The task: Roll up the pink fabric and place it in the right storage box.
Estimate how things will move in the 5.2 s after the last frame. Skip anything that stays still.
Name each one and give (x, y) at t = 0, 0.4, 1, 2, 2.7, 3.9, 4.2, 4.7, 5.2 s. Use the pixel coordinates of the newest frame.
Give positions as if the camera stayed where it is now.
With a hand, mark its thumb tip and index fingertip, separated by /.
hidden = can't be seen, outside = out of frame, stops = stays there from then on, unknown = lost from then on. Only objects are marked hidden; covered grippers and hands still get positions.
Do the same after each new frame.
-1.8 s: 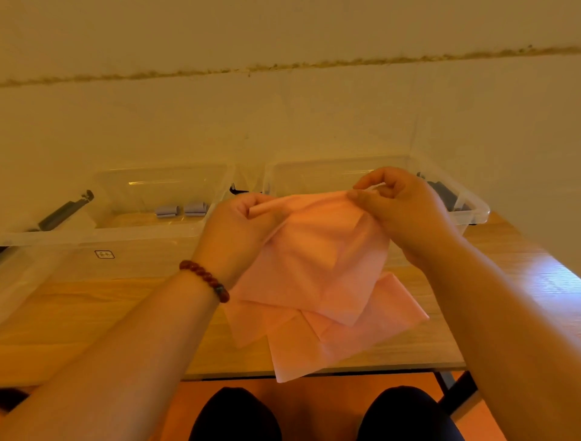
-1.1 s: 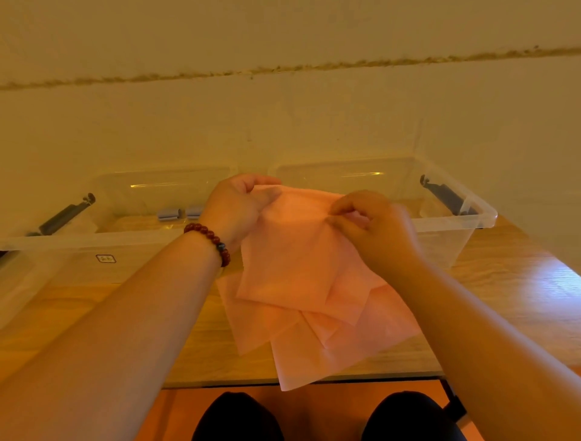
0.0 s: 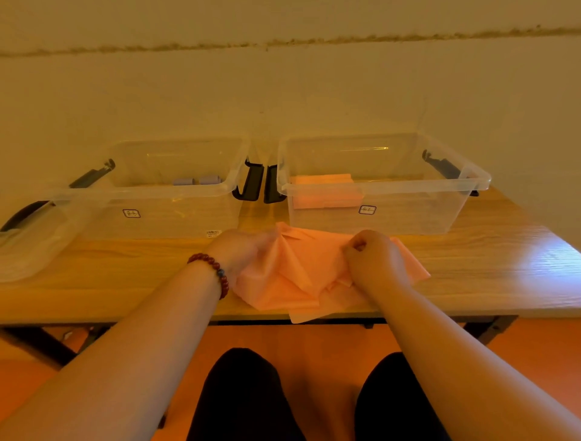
long pink fabric strip: (309, 268) (300, 247) (317, 246) (313, 236) (320, 230) (316, 236) (315, 245) (326, 245) (309, 244)
left hand: (282, 221)/(260, 239) (274, 188)/(285, 188) (288, 187)/(311, 218) (284, 144)/(305, 166) (307, 144)/(309, 146) (304, 118)/(336, 141) (323, 150)/(332, 145) (321, 132)/(343, 156) (319, 111)/(331, 120)
right hand: (348, 244)/(346, 249) (349, 217)/(343, 255) (351, 168)/(339, 163) (346, 136)/(328, 141) (367, 137)/(361, 138) (361, 116)/(354, 108) (358, 119)/(330, 157) (369, 122)/(353, 121) (363, 120)/(351, 132)

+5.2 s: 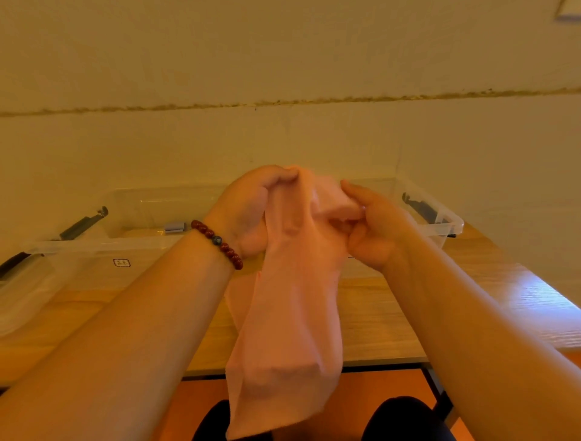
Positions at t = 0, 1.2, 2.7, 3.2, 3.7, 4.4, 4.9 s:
long pink fabric strip: (295, 296) (309, 279) (312, 308) (298, 313) (296, 301) (307, 307) (298, 324)
left hand: (300, 176)/(312, 181) (283, 174)/(290, 167) (278, 214)/(261, 211) (286, 229)/(291, 233) (289, 209)/(295, 197) (287, 214)/(272, 209) (283, 257)/(286, 258)
right hand: (341, 178)/(331, 189) (347, 169)/(346, 150) (343, 214)/(349, 203) (358, 224)/(367, 233) (337, 233)/(332, 241) (344, 215)/(343, 210) (335, 252)/(331, 262)

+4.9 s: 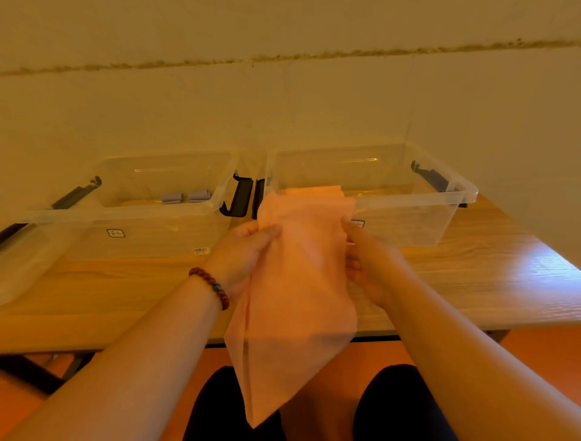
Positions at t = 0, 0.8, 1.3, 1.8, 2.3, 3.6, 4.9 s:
long pink fabric strip: (298, 296) (307, 281) (301, 285) (288, 258) (294, 272) (305, 253) (304, 249)
left hand: (282, 226)/(286, 227) (278, 181)/(268, 191) (280, 220)/(288, 222) (283, 192)/(286, 195) (279, 197)/(270, 202) (285, 192)/(279, 204) (279, 210)/(272, 226)
right hand: (337, 222)/(333, 232) (351, 177)/(369, 179) (336, 220)/(331, 218) (347, 176)/(365, 173) (316, 226)/(319, 222) (354, 187)/(368, 203) (349, 198)/(371, 203)

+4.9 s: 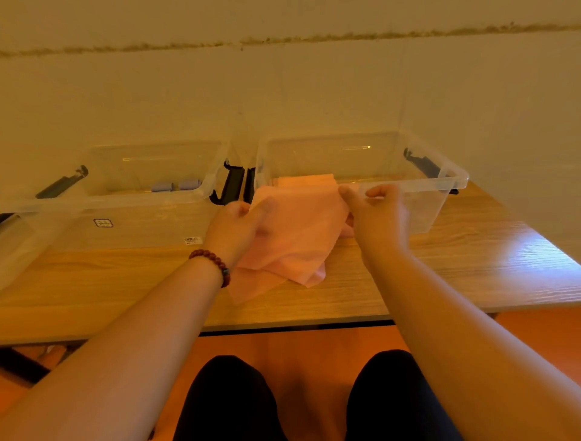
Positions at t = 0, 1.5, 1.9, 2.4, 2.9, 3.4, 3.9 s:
long pink fabric strip: (295, 236) (295, 220) (295, 230) (295, 222) (299, 215) (298, 228) (301, 219)
left hand: (270, 197)/(262, 214) (275, 171)/(284, 171) (276, 183)/(282, 187) (269, 154)/(273, 161) (272, 158)/(289, 160) (277, 180)/(259, 186) (277, 172)/(248, 145)
right hand: (340, 184)/(362, 189) (322, 157)/(317, 162) (323, 178)/(324, 181) (327, 184)/(316, 178) (339, 160)/(344, 136) (338, 182)/(355, 193) (345, 161)/(347, 152)

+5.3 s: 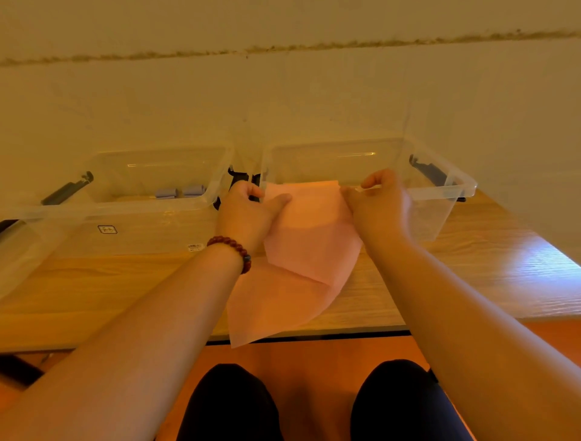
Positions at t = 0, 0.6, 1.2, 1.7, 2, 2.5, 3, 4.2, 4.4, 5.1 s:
long pink fabric strip: (307, 250) (307, 244) (315, 254) (317, 247) (317, 248) (318, 250) stops
left hand: (285, 187)/(265, 191) (283, 187)/(292, 183) (285, 219)/(271, 216) (293, 293)/(296, 292) (287, 316)/(297, 305) (290, 308)/(294, 305) (294, 276)/(300, 270) (283, 278)/(286, 269) (280, 274)/(284, 265) (283, 271)/(285, 270)
right hand: (347, 181)/(363, 180) (348, 175)/(347, 180) (355, 208)/(376, 205) (320, 291)/(327, 295) (328, 324)/(324, 313) (332, 317)/(327, 312) (344, 272)/(341, 275) (362, 276)/(352, 277) (346, 288)/(348, 280) (359, 270)/(356, 272)

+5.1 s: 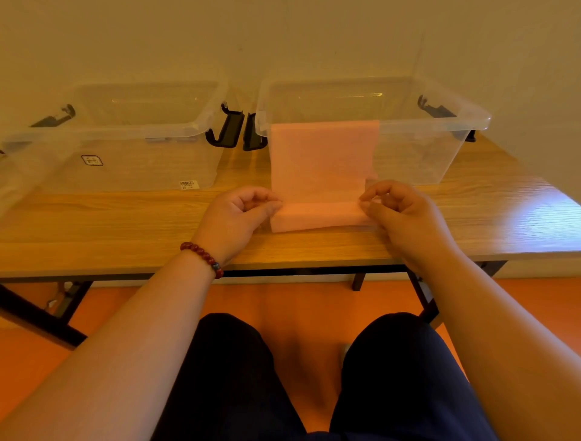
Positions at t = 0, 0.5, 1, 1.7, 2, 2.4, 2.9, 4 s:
right hand: (360, 198)/(358, 198) (355, 201)/(357, 202) (356, 199)/(356, 199) (359, 197)/(358, 199) (359, 196)/(358, 200) (362, 199)/(359, 200) (364, 196)/(361, 199) (361, 196)/(365, 208)

